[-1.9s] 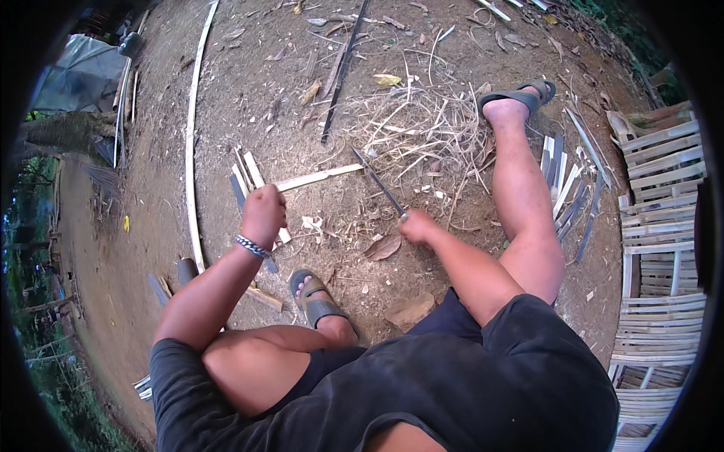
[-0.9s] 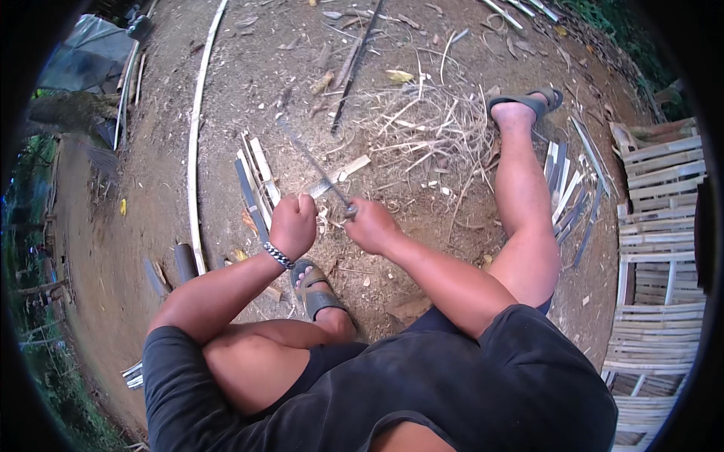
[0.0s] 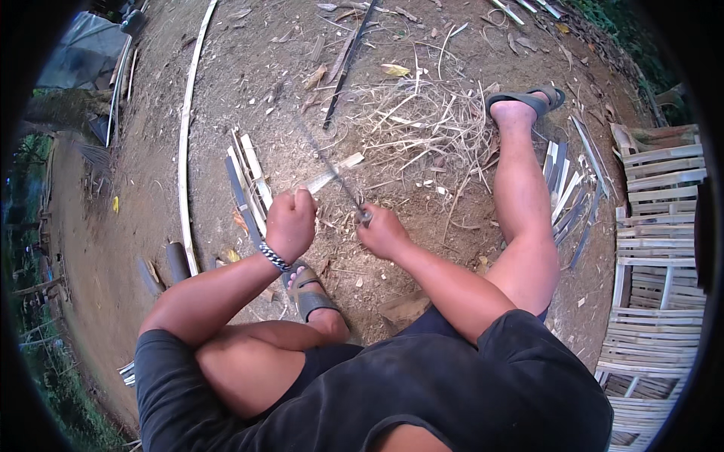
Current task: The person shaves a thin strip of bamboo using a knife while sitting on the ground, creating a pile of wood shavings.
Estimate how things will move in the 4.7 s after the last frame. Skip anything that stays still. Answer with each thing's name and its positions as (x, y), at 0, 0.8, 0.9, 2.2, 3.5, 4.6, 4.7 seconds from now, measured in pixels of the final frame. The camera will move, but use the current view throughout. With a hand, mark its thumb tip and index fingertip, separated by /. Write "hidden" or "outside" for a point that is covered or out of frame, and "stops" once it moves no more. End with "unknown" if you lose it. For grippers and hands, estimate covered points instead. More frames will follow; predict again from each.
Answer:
long knife with wooden handle: (334, 172) (356, 175) (367, 179) (334, 182) (297, 180) (381, 170) (340, 174)
short bamboo strip with dark back: (321, 181) (324, 167) (325, 165) (326, 183) (316, 187) (325, 178) (325, 181)
left hand: (305, 186)/(314, 214) (290, 171)/(297, 194) (290, 170)/(298, 193) (302, 206)/(286, 214) (293, 206)/(278, 211) (303, 196)/(284, 202) (301, 199)/(284, 206)
right hand: (368, 224)/(368, 214) (386, 226)/(388, 218) (388, 225)/(390, 216) (359, 221)/(358, 211) (347, 232)/(344, 224) (398, 213)/(396, 201) (382, 221)/(381, 211)

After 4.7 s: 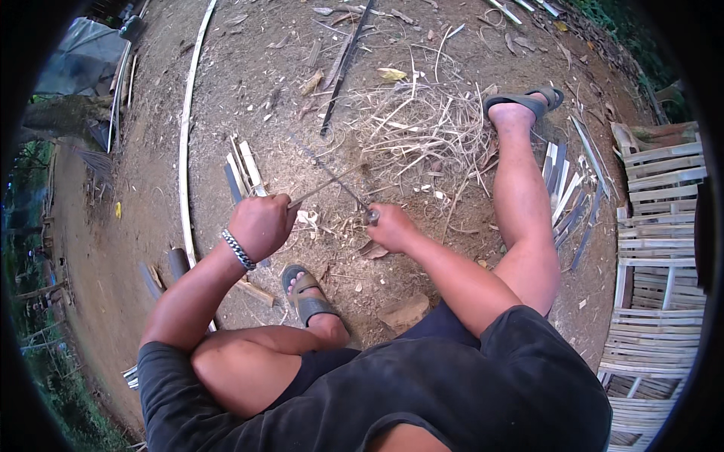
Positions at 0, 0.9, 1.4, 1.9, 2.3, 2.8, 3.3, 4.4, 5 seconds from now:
long knife with wooden handle: (336, 180) (327, 183) (348, 178) (367, 178) (385, 176) (379, 164) (346, 177) (331, 177) (331, 178)
left hand: (296, 208)/(279, 215) (289, 209)/(273, 220) (289, 213)/(277, 223) (283, 204)/(271, 216) (277, 195)/(269, 196) (273, 190)/(273, 183) (281, 207)/(282, 191) (298, 214)/(294, 207) (286, 213)/(287, 202)
right hand: (379, 226)/(378, 216) (369, 223)/(361, 210) (388, 220)/(381, 208) (393, 218)/(392, 209) (406, 218)/(412, 218) (389, 210)/(393, 210) (364, 222)/(367, 214) (376, 228)/(368, 215) (369, 221)/(364, 213)

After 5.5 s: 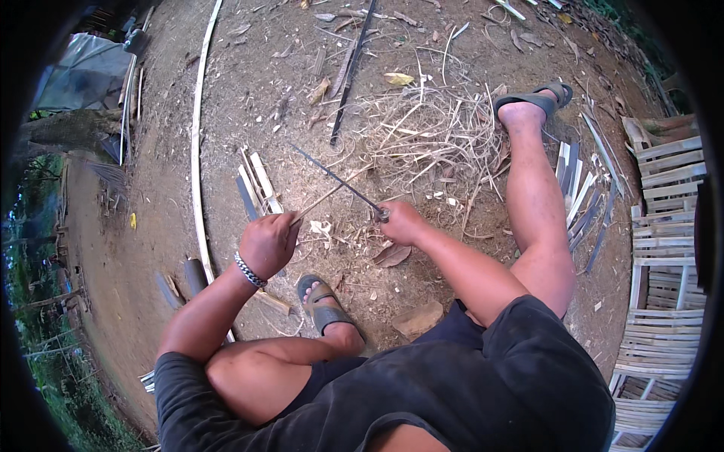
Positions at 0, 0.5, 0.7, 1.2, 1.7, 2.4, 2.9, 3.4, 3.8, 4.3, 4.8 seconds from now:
long knife with wooden handle: (342, 182) (342, 195) (377, 175) (366, 182) (283, 195) (354, 179) (388, 153) (429, 130) (350, 156) (304, 200) (313, 194)
short bamboo strip with dark back: (326, 197) (322, 192) (322, 191) (317, 186) (315, 198) (321, 183) (299, 184) (318, 163) (339, 175) (316, 203) (300, 207)
left hand: (298, 224)/(294, 219) (294, 218)/(289, 215) (292, 211)/(286, 208) (283, 206)/(277, 209) (289, 222)/(283, 222) (289, 204)/(281, 204) (222, 207)/(228, 209) (232, 168)/(238, 169) (352, 213)/(356, 213) (285, 223)/(289, 237) (273, 223)/(269, 233)
right hand: (380, 226)/(376, 220) (375, 229)/(368, 217) (398, 217)/(395, 209) (383, 222)/(383, 214) (339, 239)/(335, 227) (390, 221)/(391, 218) (390, 198)/(384, 196) (395, 183)/(403, 189) (349, 238)/(354, 223) (337, 250)/(344, 232) (355, 231)/(351, 222)

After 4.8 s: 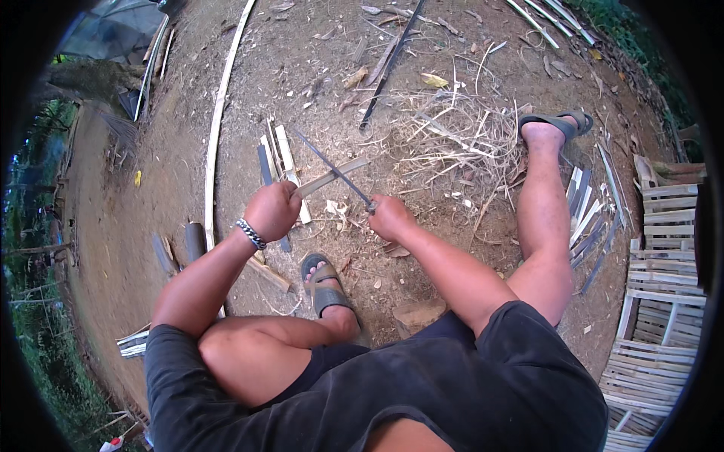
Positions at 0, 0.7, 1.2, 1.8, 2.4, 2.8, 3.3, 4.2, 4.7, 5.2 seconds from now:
long knife with wooden handle: (336, 172) (362, 168) (384, 181) (307, 192) (334, 184) (381, 181) (389, 169) (375, 170) (335, 178) (320, 176)
left hand: (297, 190)/(289, 200) (295, 182)/(289, 194) (298, 182)/(292, 194) (290, 198)/(295, 204) (291, 197)/(302, 200) (292, 195)/(304, 199) (293, 203)/(295, 189) stops
right hand: (371, 215)/(368, 206) (392, 210)/(390, 202) (409, 222)/(408, 218) (358, 231)/(353, 218) (384, 225)/(380, 216) (410, 222)/(413, 219) (405, 217)/(404, 212) (391, 203)/(389, 199) (373, 223)/(371, 217) (378, 213)/(373, 206)

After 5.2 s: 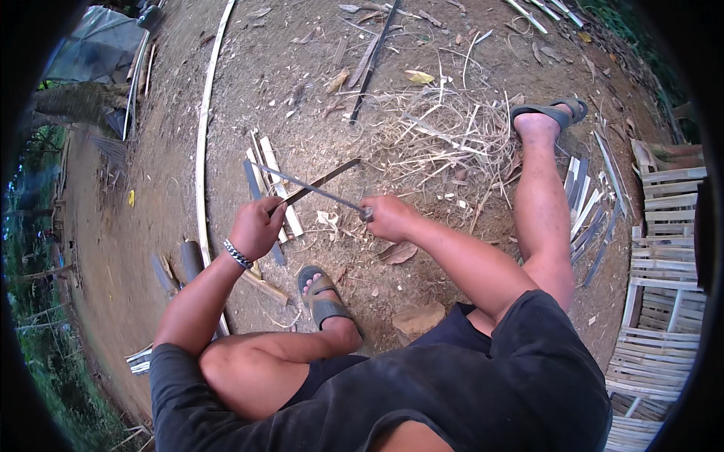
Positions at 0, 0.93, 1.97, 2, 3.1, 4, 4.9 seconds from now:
long knife with wooden handle: (311, 188) (345, 184) (366, 175) (377, 163) (362, 168) (311, 204) (380, 181)
short bamboo strip with dark back: (316, 184) (313, 187) (315, 185) (319, 181) (316, 182) (308, 185) (340, 160)
left hand: (284, 206)/(281, 209) (286, 215)/(282, 199) (285, 212)/(283, 211) (286, 211)/(284, 210) (285, 208)/(281, 220) (270, 211)/(282, 223) (274, 196)/(290, 205)
right hand: (373, 222)/(368, 215) (369, 230)/(370, 221) (393, 210)/(388, 201) (402, 206)/(398, 196) (399, 208)/(393, 200) (369, 237)/(366, 230) (387, 233)/(392, 231)

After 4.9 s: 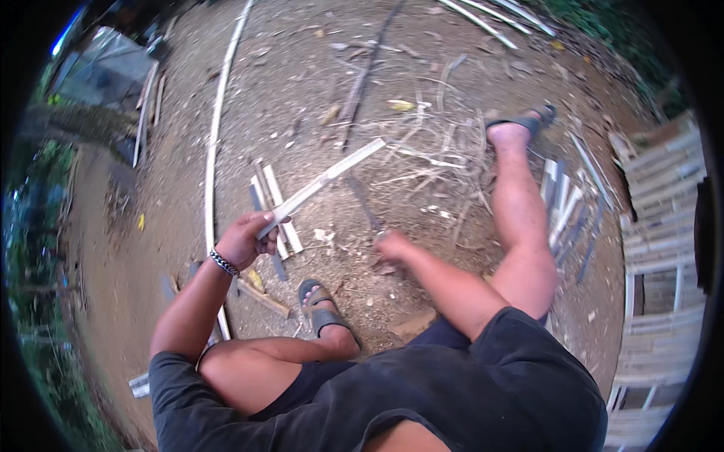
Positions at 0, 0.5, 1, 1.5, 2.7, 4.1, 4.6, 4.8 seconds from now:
long knife with wooden handle: (364, 205) (361, 215) (357, 227) (384, 234) (377, 234) (376, 164) (386, 179) (363, 185)
short bamboo strip with dark back: (321, 182) (561, 216) hidden hidden hidden hidden hidden hidden
short bamboo strip with dark back: (256, 201) (256, 201) (256, 201) (256, 201) (251, 230) (287, 214) (300, 187) (312, 185)
left hand: (269, 214)/(282, 222) (537, 264)/(532, 254) (289, 240)/(287, 215) (269, 269)/(263, 269) (296, 266)/(298, 260) (230, 206)/(240, 214) (289, 181)/(289, 200) (295, 183)/(291, 199)
right hand: (375, 251)/(379, 250) (376, 267)/(377, 264) (370, 267)/(374, 262) (404, 278)/(404, 271) (390, 286)/(395, 284) (385, 208)/(386, 202) (393, 233)/(402, 226) (371, 240)/(379, 228)

